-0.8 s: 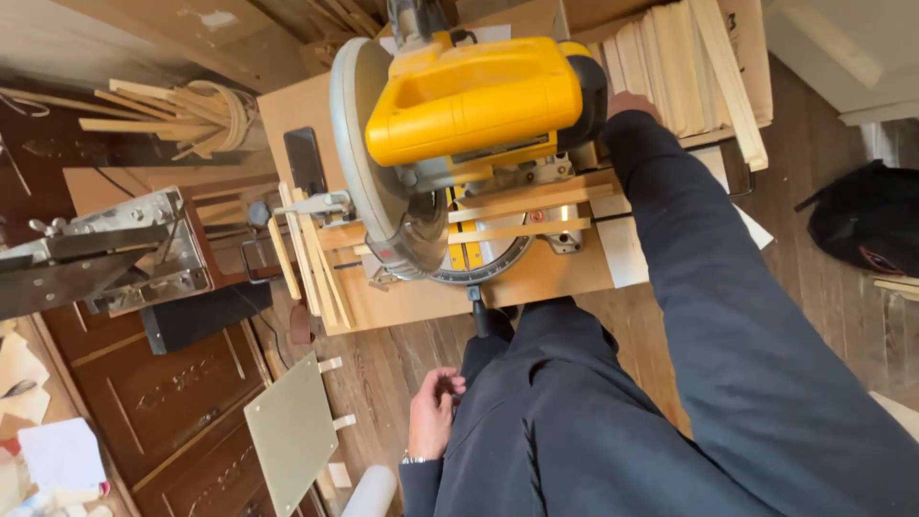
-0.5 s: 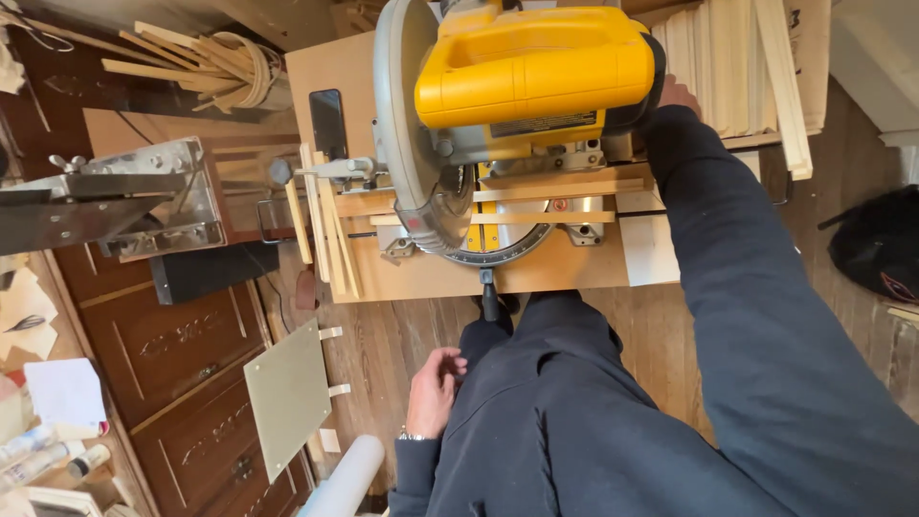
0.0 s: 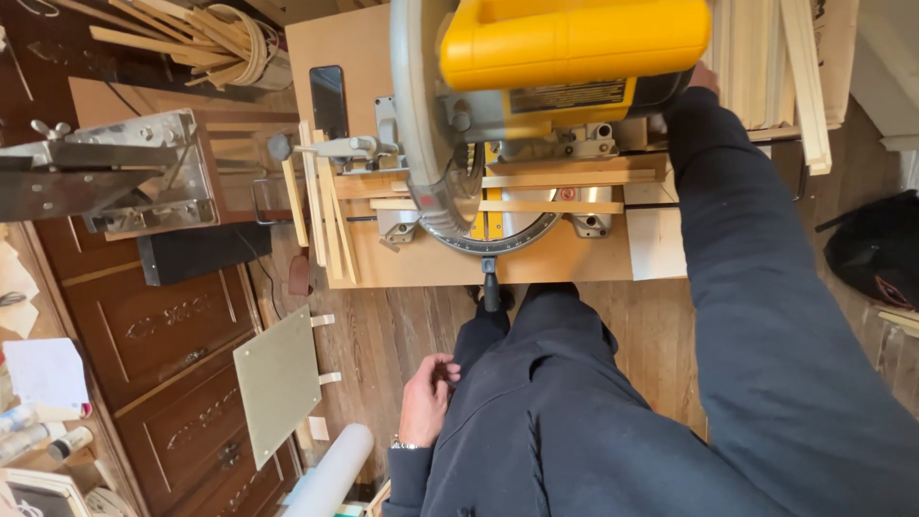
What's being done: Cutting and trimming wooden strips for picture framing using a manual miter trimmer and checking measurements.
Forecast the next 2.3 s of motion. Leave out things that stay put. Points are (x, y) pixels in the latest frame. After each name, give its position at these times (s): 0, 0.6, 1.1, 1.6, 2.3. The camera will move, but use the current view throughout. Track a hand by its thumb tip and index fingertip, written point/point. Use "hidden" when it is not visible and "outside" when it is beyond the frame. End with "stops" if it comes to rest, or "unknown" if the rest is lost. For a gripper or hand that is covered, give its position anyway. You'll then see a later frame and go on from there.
bunch of short pale wooden strips: hidden (609, 291) (272, 348) (235, 235) (259, 235)
left hand: (437, 381)/(451, 358) (369, 418)/(378, 400) (277, 489)/(281, 469) (222, 454)/(226, 434) (144, 381)/(155, 369)
right hand: (662, 59)/(674, 59) (594, 306)/(591, 294) (274, 366)/(276, 355) (235, 249)/(249, 239) (256, 252)/(276, 253)

